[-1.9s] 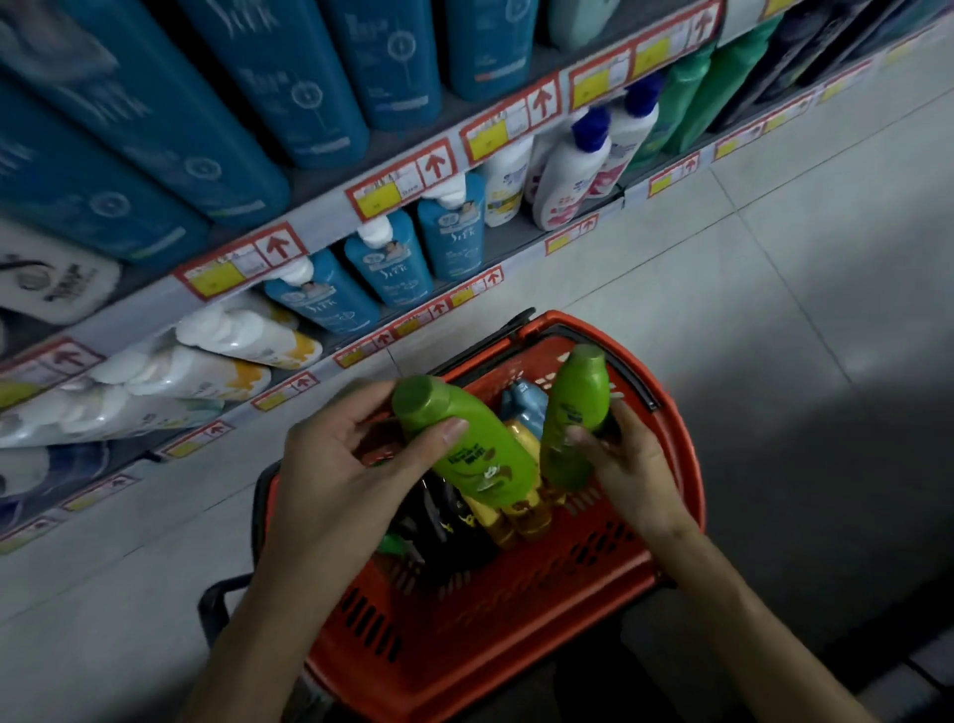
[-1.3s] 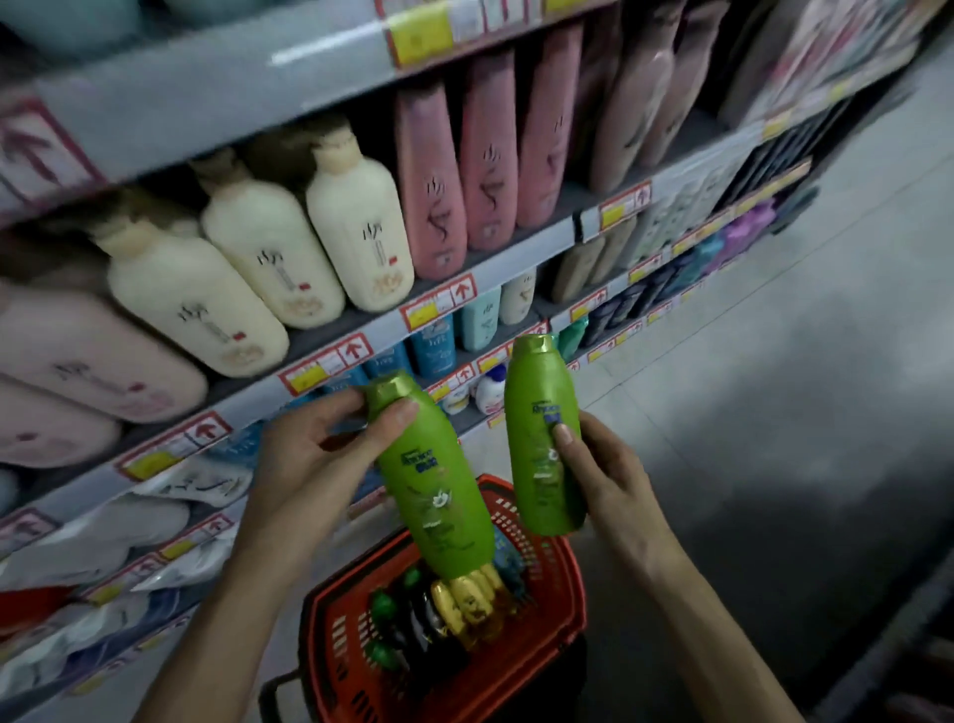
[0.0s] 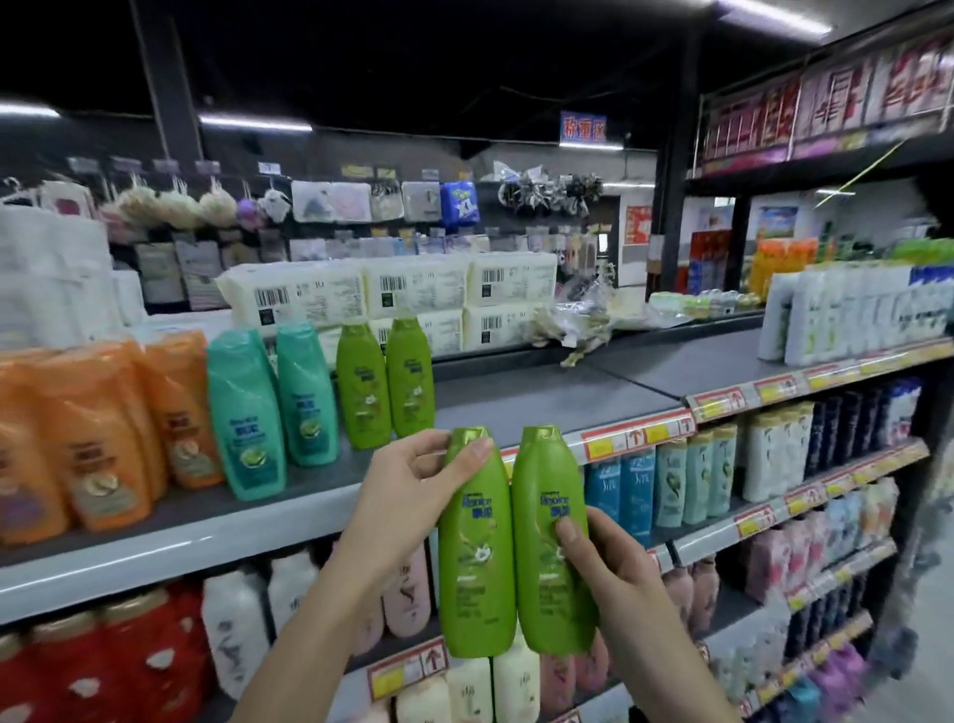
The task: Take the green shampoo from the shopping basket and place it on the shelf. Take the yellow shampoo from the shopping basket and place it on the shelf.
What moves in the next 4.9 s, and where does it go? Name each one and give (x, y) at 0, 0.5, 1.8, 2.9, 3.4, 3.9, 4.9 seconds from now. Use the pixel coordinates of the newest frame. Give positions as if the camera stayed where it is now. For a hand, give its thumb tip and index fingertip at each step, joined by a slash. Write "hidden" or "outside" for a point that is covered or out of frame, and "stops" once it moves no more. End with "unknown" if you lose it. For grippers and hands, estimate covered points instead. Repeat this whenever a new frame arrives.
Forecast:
green shampoo bottle: (475, 546) (409, 388) (372, 406) (372, 404) (370, 390) (370, 390) hidden
green shampoo bottle: (552, 541) (473, 373) (422, 393) (421, 392) (422, 385) (422, 385) hidden
left hand: (488, 449)/(484, 445) (438, 312)/(415, 294) (379, 341)/(373, 317) (383, 329)/(367, 299) (412, 423)/(439, 414) (512, 587)/(508, 585) outside
right hand: (559, 533)/(535, 519) (476, 362)/(465, 354) (425, 385)/(424, 366) (428, 387)/(446, 364) (554, 466)/(535, 449) (648, 625)/(622, 608) outside

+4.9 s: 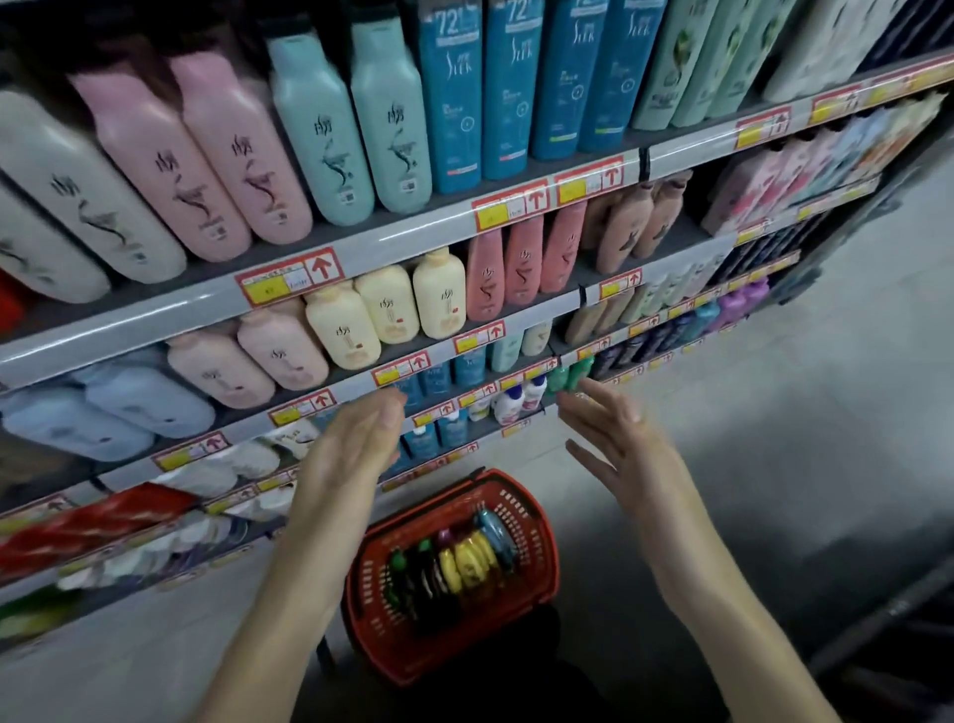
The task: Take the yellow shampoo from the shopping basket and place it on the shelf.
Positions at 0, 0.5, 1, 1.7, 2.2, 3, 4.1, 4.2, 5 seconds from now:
yellow shampoo bottle: (450, 571) (450, 571) (450, 571) (450, 567) (457, 563) (438, 522) (431, 293) (428, 245) outside
yellow shampoo bottle: (470, 564) (470, 564) (470, 564) (466, 560) (473, 562) (478, 511) (532, 290) (547, 243) outside

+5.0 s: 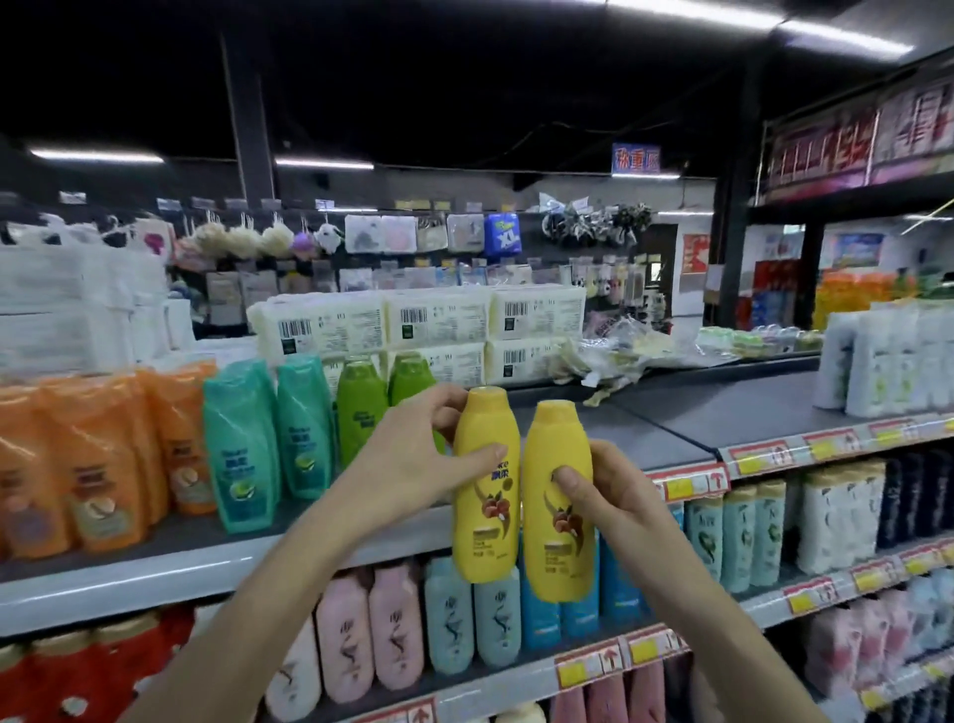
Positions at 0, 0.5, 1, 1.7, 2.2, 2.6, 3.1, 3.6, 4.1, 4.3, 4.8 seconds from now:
yellow shampoo bottle: (486, 486) (482, 393) (473, 407) stops
yellow shampoo bottle: (558, 501) (546, 389) (523, 401) (513, 403) stops
left hand: (507, 452)/(488, 414) (495, 372)/(480, 332) (479, 378)/(467, 343) (472, 371)/(466, 339) (539, 344)/(498, 304) (489, 394)/(461, 362) (433, 567)/(451, 526) outside outside outside outside
right hand: (563, 475)/(552, 456) (543, 371)/(538, 361) (518, 386)/(517, 374) (507, 386)/(506, 374) (577, 356)/(560, 348) (603, 384)/(561, 373) (650, 559)/(591, 540) outside outside outside outside

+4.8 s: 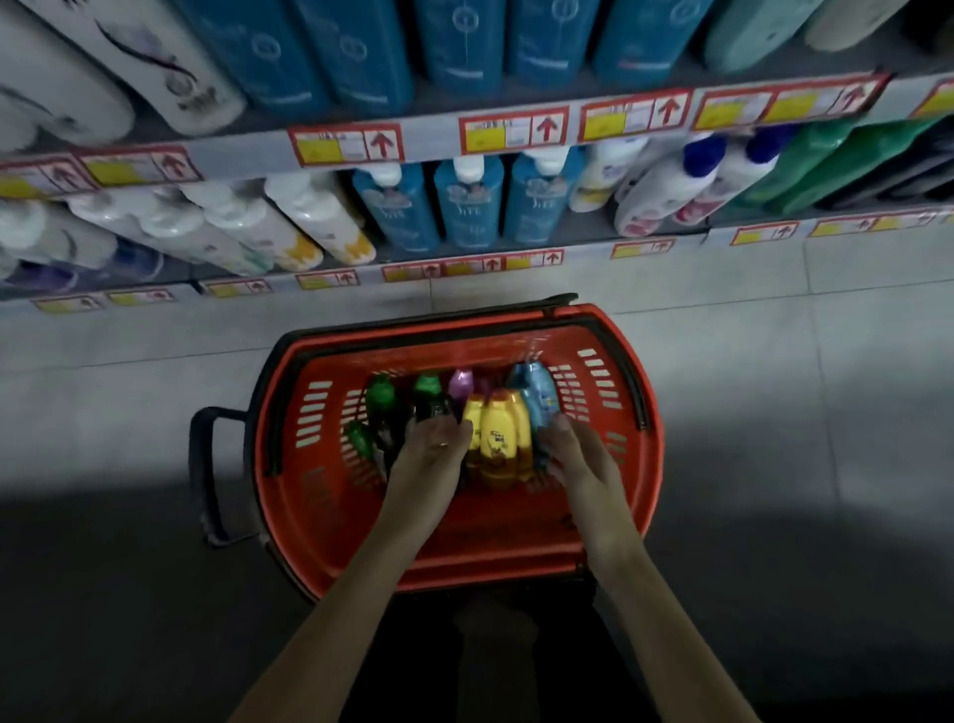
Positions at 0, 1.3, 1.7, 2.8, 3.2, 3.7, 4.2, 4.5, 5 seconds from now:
yellow shampoo bottle: (520, 432) (521, 421) (573, 414) hidden hidden hidden hidden hidden hidden
left hand: (470, 416)/(467, 414) (499, 450)/(488, 432) (507, 424)/(495, 395) unknown
right hand: (554, 412)/(549, 407) (517, 417)/(521, 409) (574, 404)/(580, 383) unknown

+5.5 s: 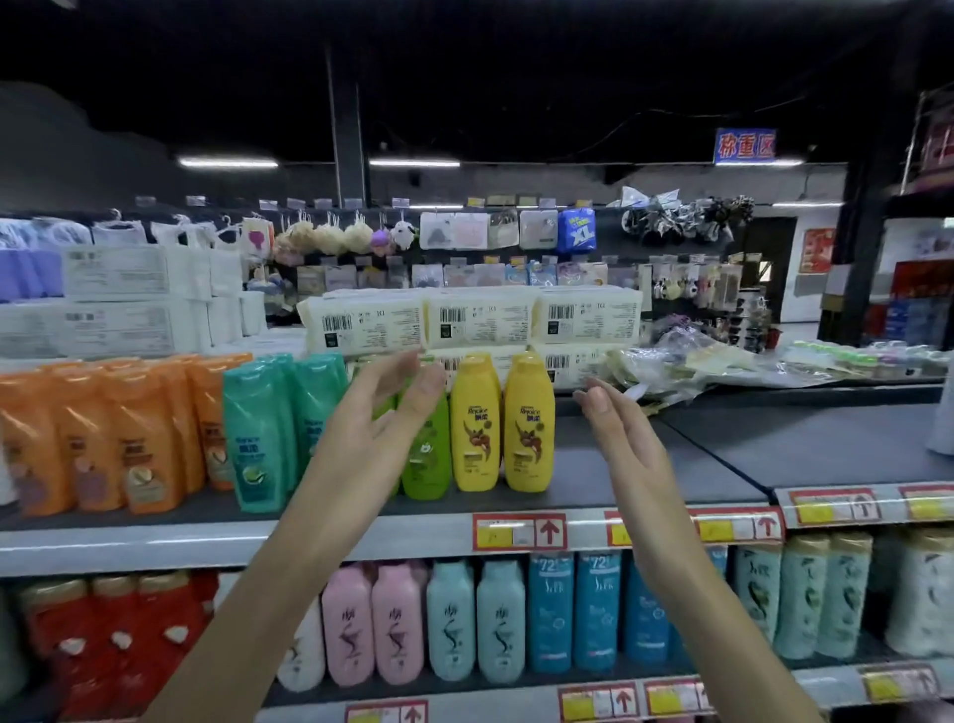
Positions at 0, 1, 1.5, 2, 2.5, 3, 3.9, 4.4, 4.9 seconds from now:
left hand: (429, 368)/(421, 339) outside unknown
right hand: (603, 398)/(592, 368) outside outside outside outside outside outside outside outside

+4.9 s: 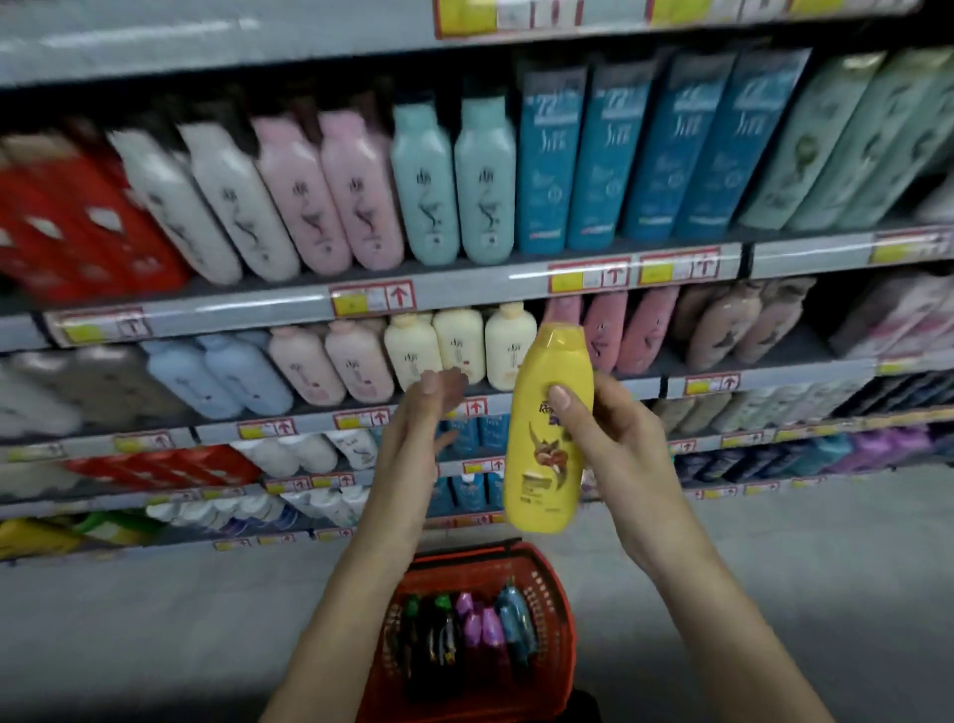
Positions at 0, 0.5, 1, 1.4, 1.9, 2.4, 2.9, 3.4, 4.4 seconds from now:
yellow shampoo bottle: (549, 429) (730, 59) outside outside outside outside outside outside hidden
left hand: (433, 374)/(457, 364) outside outside outside unknown
right hand: (559, 395)/(540, 386) outside outside outside outside outside outside (705, 121)/(594, 133) (437, 519)/(433, 515)

